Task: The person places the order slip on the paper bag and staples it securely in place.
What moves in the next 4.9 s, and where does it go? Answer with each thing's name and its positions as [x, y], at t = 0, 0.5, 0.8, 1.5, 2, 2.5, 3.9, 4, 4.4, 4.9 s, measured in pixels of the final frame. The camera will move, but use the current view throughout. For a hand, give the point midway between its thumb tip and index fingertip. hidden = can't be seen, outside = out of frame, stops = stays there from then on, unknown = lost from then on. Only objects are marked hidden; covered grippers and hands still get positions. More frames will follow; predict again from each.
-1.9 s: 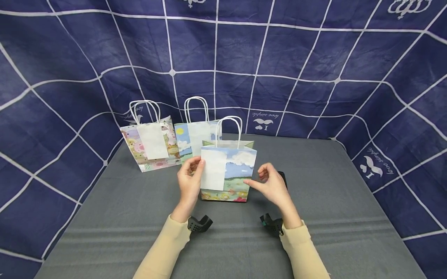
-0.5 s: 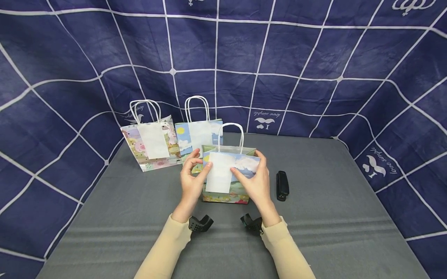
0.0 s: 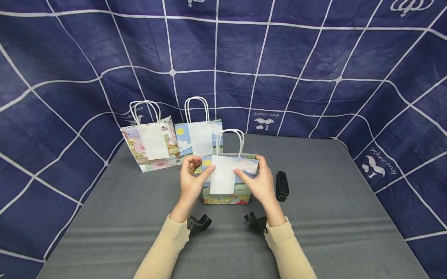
white order slip: [223, 175] [226, 179] stops
left hand: [203, 164] [210, 168] [213, 170] stops
right hand: [242, 165] [240, 171] [238, 175] [239, 175] [239, 174] [239, 174] [280, 163] [281, 164] [278, 169] [275, 173]

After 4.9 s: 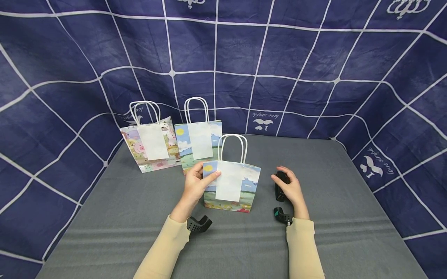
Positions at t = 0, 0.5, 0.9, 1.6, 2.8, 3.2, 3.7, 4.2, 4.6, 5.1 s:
black stapler: [281, 186] [281, 186] [282, 185] [284, 179] [285, 171] [285, 165] [279, 163] [256, 160] [242, 159] [237, 155]
right hand: [274, 173] [276, 174] [276, 174] [284, 170] [280, 158] [282, 149] [275, 143] [249, 139] [234, 140] [229, 137]

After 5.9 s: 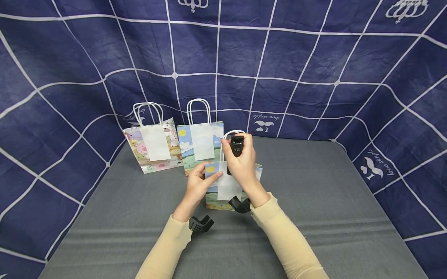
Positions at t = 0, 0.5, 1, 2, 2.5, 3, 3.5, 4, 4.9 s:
landscape-print paper bag: [233, 185] [232, 186] [232, 187] [233, 187] [233, 188] [232, 193] stops
white order slip: [230, 181] [231, 183] [230, 182] [231, 184] [231, 185] [230, 191] [230, 191] [229, 196] [230, 192]
black stapler: [235, 154] [235, 154] [234, 154] [234, 155] [233, 156] [233, 163] [233, 163] [233, 162] [239, 164]
left hand: [217, 170] [217, 171] [222, 168] [226, 169] [226, 171] [226, 180] [226, 180] [226, 181] [220, 176]
right hand: [226, 139] [226, 138] [225, 139] [232, 140] [239, 164] [235, 179] [234, 180] [233, 181] [238, 178]

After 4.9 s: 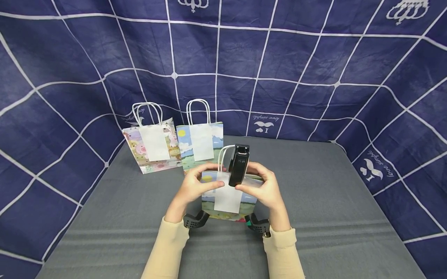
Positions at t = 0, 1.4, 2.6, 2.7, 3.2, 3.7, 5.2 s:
landscape-print paper bag: [230, 196] [231, 193] [239, 192] [240, 191] [248, 176] [247, 160] [255, 152]
white order slip: [229, 193] [229, 189] [237, 187] [238, 186] [248, 172] [248, 156] [256, 148]
black stapler: [239, 165] [240, 160] [261, 152] [264, 151] [289, 148] [297, 161] [298, 202]
left hand: [219, 177] [205, 176] [211, 173] [213, 173] [225, 164] [225, 147] [237, 138]
right hand: [237, 179] [245, 172] [255, 160] [258, 159] [280, 157] [292, 170] [303, 202]

